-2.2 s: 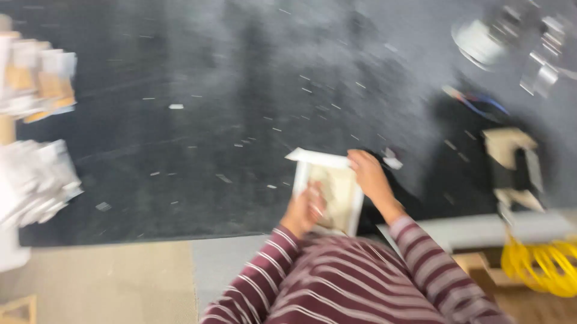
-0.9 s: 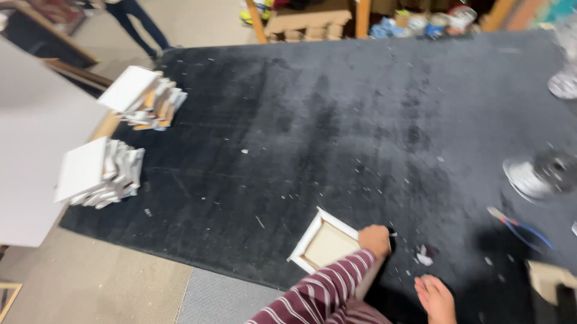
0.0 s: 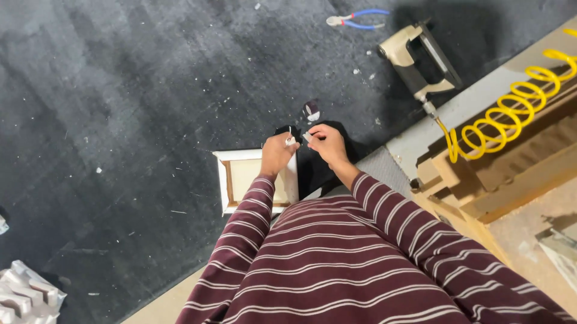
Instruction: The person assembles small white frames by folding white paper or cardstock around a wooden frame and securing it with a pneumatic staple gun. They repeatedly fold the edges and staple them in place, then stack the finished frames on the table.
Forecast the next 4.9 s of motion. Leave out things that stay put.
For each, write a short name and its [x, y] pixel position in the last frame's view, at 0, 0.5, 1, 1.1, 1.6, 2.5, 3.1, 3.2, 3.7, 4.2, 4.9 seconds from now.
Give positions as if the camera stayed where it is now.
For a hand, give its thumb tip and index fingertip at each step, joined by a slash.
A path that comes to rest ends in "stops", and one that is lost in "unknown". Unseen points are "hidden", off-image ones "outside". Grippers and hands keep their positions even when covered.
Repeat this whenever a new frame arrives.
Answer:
small razor blade: [307, 137] [297, 140] [295, 141] [295, 141] [294, 139] [283, 182] [292, 150] stops
white canvas trimming strips: [290, 140] [282, 139] [282, 140] [281, 140] [281, 140] [271, 137] [280, 160] [281, 158] stops
left hand: [298, 145]/[292, 146] [290, 140]/[290, 142] [290, 139]/[289, 143] [290, 140]/[289, 144] [290, 139]/[289, 144] [276, 132]/[276, 135] [287, 164]/[281, 161] [287, 160]/[282, 158] [286, 156]/[284, 154] stops
right hand: [310, 139]/[310, 131] [301, 141]/[297, 135] [300, 142]/[294, 136] [300, 143]/[294, 136] [297, 143]/[292, 137] [286, 176]/[280, 176] [298, 153]/[295, 146] [295, 155]/[294, 147] [293, 154]/[290, 147] stops

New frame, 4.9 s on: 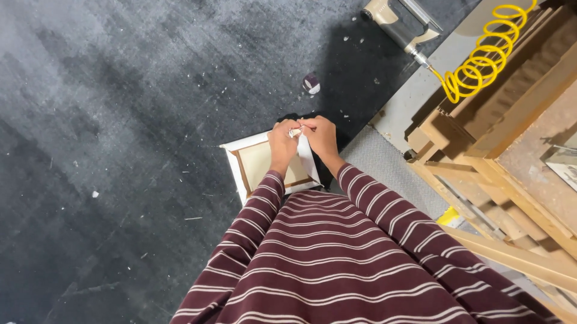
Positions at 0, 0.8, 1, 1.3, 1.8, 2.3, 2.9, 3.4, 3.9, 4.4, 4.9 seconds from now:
small white canvas frame: [270, 166] [272, 163] [272, 162] [270, 163] [270, 164] [258, 157] stops
small razor blade: [302, 126] [309, 162] [311, 169] [310, 168] [316, 154] [297, 171] [305, 127] [290, 120] stops
white canvas trimming strips: [294, 133] [291, 132] [292, 131] [291, 131] [228, 156] [254, 120] [284, 132] [281, 127] stops
left hand: [299, 134]/[300, 130] [301, 130]/[299, 128] [300, 130]/[299, 126] [300, 129]/[298, 126] [237, 150]/[233, 150] [258, 122]/[259, 114] [287, 132]/[283, 128] [284, 127]/[282, 124] [284, 123]/[284, 122] stops
right hand: [303, 130]/[299, 123] [313, 163]/[307, 160] [318, 170]/[312, 166] [314, 170]/[308, 167] [318, 157]/[317, 153] [297, 170]/[294, 172] [308, 129]/[307, 124] [293, 124]/[289, 116] [290, 118]/[285, 111] stops

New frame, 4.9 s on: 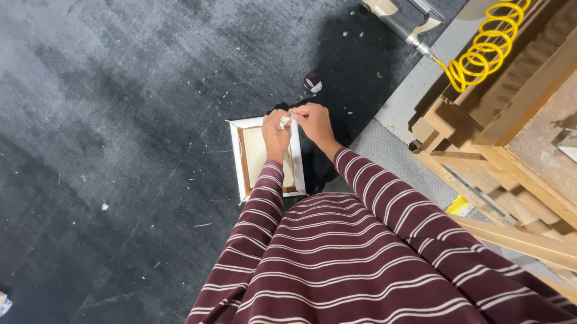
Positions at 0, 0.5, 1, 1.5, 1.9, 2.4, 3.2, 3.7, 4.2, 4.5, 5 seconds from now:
small razor blade: [293, 116] [294, 118] [295, 117] [295, 116] [295, 117] [296, 119] [297, 139] [294, 136] [293, 144] [294, 157] [295, 184]
right hand: [294, 117]/[290, 110] [297, 117]/[292, 111] [296, 116]/[290, 111] [294, 116]/[289, 111] [296, 116]/[293, 111] [297, 118]/[292, 113] [298, 140]/[294, 135] [294, 137]/[292, 131] [294, 143]/[291, 139] [296, 157]/[291, 152] [295, 184]/[292, 184]

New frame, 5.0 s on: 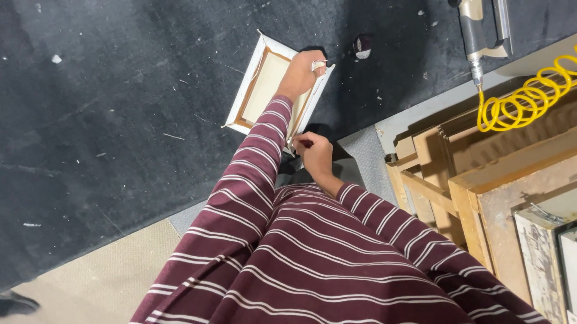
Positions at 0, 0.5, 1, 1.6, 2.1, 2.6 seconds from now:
small white canvas frame: [279, 93] [276, 93] [277, 91] [285, 104] [285, 104] hidden
small razor blade: [295, 142] [292, 147] [294, 147] [351, 122] [430, 126] [556, 143]
white canvas trimming strips: [318, 66] [315, 66] [317, 63] [305, 83] [433, 82] outside
left hand: [323, 68]/[326, 65] [321, 65]/[324, 64] [322, 63]/[323, 68] [305, 74]/[300, 61] [429, 38]/[448, 62] outside
right hand: [295, 142]/[292, 141] [293, 146]/[290, 146] [294, 147]/[292, 148] [355, 125]/[354, 119] [448, 125]/[445, 126] [551, 145]/[551, 145]

